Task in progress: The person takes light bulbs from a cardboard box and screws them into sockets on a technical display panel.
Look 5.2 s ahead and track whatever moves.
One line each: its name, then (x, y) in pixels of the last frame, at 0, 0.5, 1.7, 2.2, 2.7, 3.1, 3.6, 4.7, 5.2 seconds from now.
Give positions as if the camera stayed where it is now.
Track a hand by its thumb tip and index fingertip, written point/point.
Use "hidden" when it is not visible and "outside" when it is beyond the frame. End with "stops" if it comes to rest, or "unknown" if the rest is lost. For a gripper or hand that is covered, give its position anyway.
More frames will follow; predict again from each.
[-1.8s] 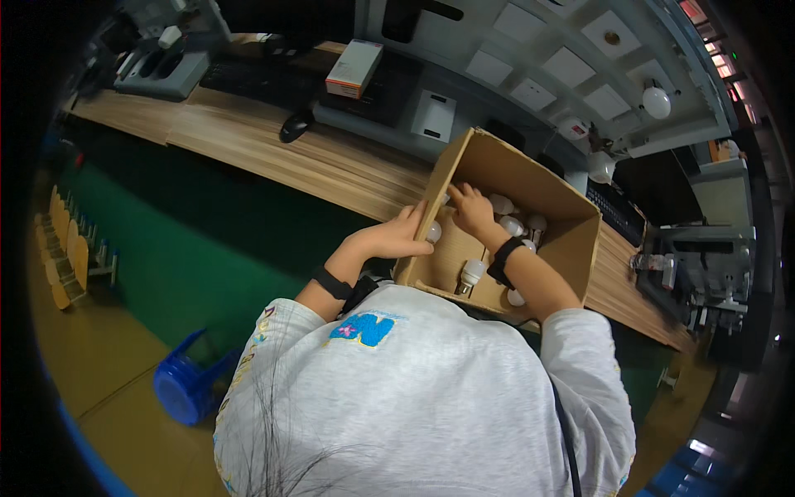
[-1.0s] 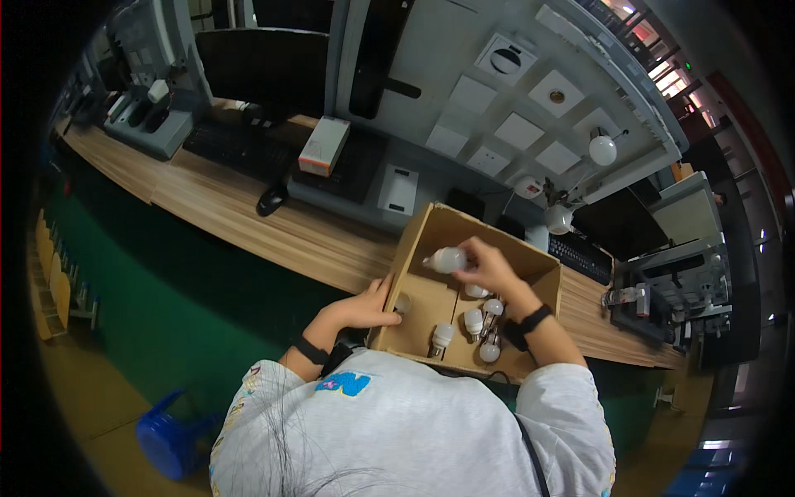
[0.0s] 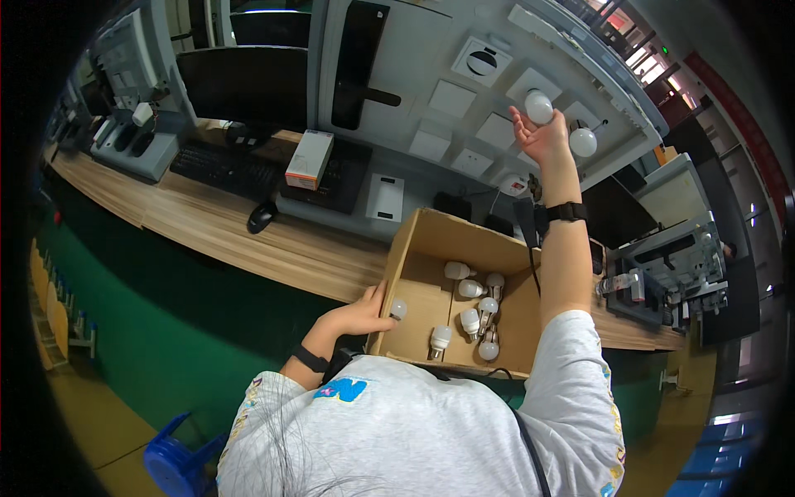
open cardboard box: (462, 294) (463, 295) (464, 295) (464, 299) (461, 297) (464, 297) (465, 296) (426, 302) (305, 331)
white plastic light bulb: (538, 107) (539, 108) (537, 106) (541, 110) (552, 125) stops
round bulb with silver neck: (488, 308) (488, 308) (488, 308) (488, 308) (488, 308) (488, 308) (482, 312) (535, 349) (380, 382)
left hand: (396, 326)/(386, 277) (397, 327)/(385, 277) (396, 326)/(384, 278) (396, 326)/(387, 278) (397, 325)/(385, 277) (397, 326)/(387, 275) (396, 324)/(388, 273) (345, 371)/(335, 344) (255, 412)/(241, 390)
right hand: (552, 105)/(520, 111) (544, 109)/(520, 112) (551, 101)/(529, 106) (556, 109)/(521, 109) (463, 286)/(467, 272) (486, 291)/(487, 283) (472, 321)/(487, 297) (492, 332)/(498, 315) (394, 336)/(397, 316)

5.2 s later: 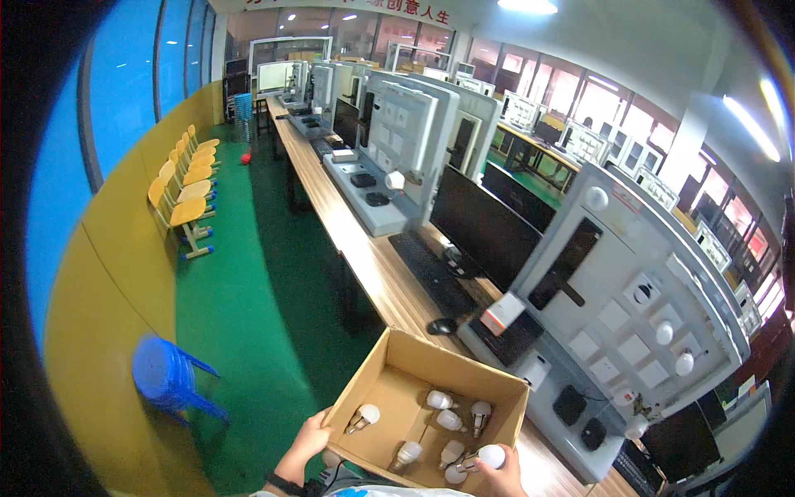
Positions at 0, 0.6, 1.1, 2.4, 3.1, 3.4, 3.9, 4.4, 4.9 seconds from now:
open cardboard box: (427, 413) (328, 276) (312, 197) (320, 181) stops
round bulb with silver neck: (488, 457) (363, 292) (342, 195) (377, 109) (402, 126) (405, 122) (398, 121) (393, 120) (391, 118)
left hand: (334, 428)/(338, 408) (252, 292)/(256, 276) (256, 202)/(259, 192) (289, 168)/(302, 166) stops
right hand: (480, 460)/(493, 448) (380, 324)/(397, 315) (351, 220)/(364, 219) (399, 128)/(409, 121) (430, 132)/(427, 140) (429, 129)/(427, 138) (416, 127)/(425, 140) (406, 129)/(424, 134) (413, 122)/(411, 135)

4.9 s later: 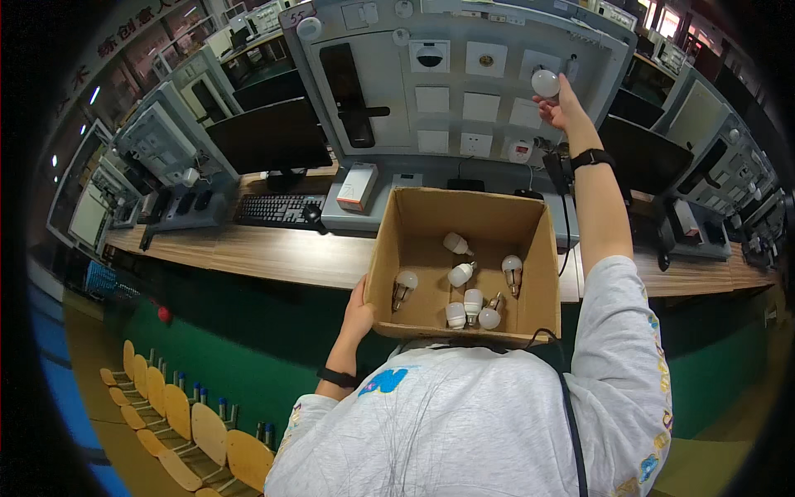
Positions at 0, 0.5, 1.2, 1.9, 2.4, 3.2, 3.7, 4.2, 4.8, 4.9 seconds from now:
white plastic light bulb: (461, 275) (461, 275) (461, 275) (461, 275) (461, 275) (461, 269) (518, 101) (495, 76) stops
right hand: (555, 72)/(539, 90) (562, 77)/(537, 90) (553, 73)/(556, 84) (548, 70)/(567, 73) (502, 132)/(521, 125) (457, 271)/(449, 262) (505, 103)/(515, 84) (482, 72)/(504, 68) (497, 58)/(489, 74) (495, 58)/(489, 73)

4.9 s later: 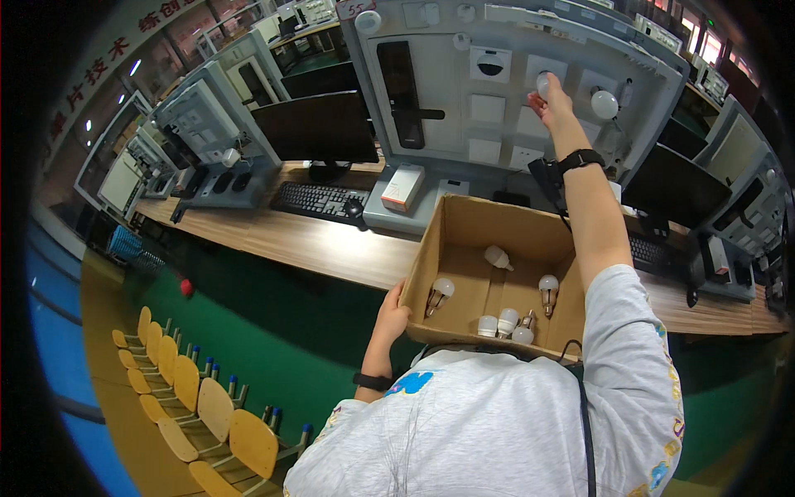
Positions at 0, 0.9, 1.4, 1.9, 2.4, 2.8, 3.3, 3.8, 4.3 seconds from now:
right hand: (549, 72)/(542, 87) (561, 80)/(536, 87) (560, 80)/(538, 86) (557, 91)/(531, 90) (560, 83)/(533, 88) (558, 77)/(548, 90) (560, 78)/(554, 95) (554, 77)/(567, 94) (631, 301)/(636, 292)

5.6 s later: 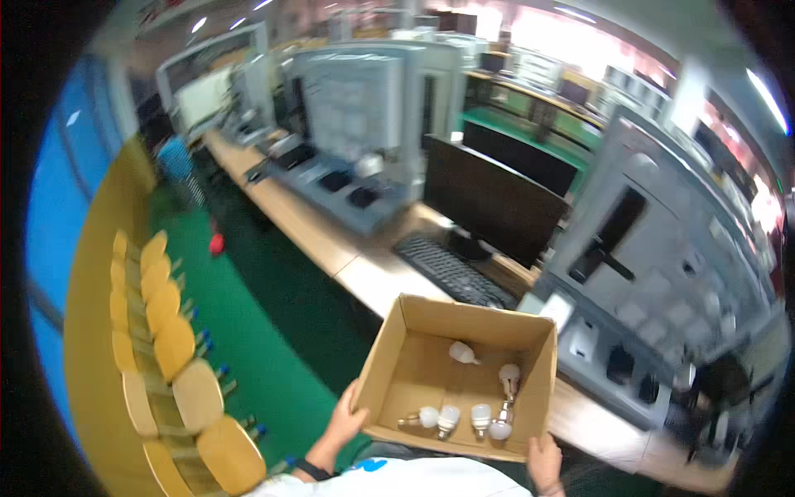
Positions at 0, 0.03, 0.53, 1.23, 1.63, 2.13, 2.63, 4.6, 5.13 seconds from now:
open cardboard box: (457, 376) (445, 372) (335, 295) (282, 222) (279, 208) (280, 201) (278, 189) stops
round bulb with silver neck: (509, 376) (509, 376) (509, 376) (509, 376) (509, 376) (509, 376) (281, 210) (385, 105) (371, 103)
left hand: (370, 413)/(361, 383) (358, 406)/(348, 378) (284, 346)/(271, 334) (232, 240)/(232, 236) (242, 209)/(243, 206) (250, 197)/(253, 194) (248, 198)/(261, 191) (249, 200)/(268, 195) (247, 196)/(267, 189)
right hand: (536, 441)/(541, 436) (526, 434)/(531, 428) (427, 316)/(434, 314) (329, 256)/(342, 253) (306, 248)/(315, 256) (294, 143)/(301, 145) (285, 226)/(297, 218) (408, 97)/(406, 108) (393, 94)/(393, 105)

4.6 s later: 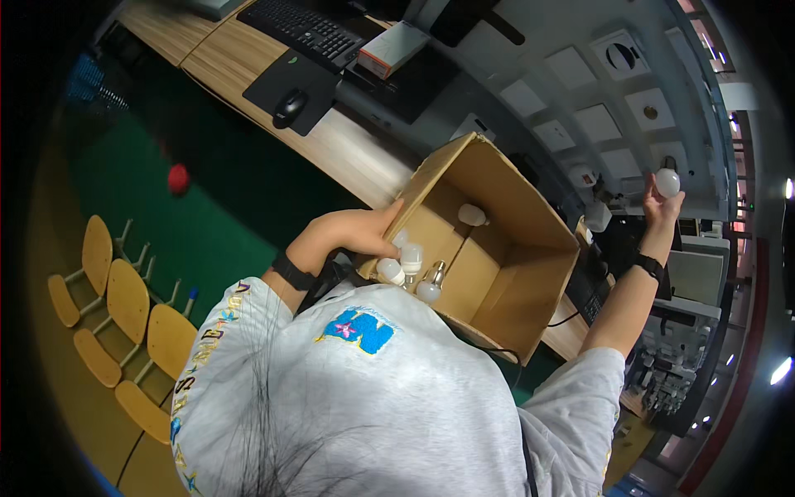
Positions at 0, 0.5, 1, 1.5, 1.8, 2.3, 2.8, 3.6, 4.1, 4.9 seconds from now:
white plastic light bulb: (411, 258) (411, 258) (411, 258) (411, 258) (411, 258) (411, 258) (411, 258) (417, 258) (659, 177) (645, 128)
right hand: (683, 189)/(664, 173) (684, 186)/(665, 171) (686, 193)/(663, 178) (682, 186)/(662, 172) (683, 183)/(668, 171) (684, 169)/(669, 171) (682, 178)/(669, 175) (419, 269)/(412, 247) (644, 170)/(665, 174) (657, 130)/(637, 119)

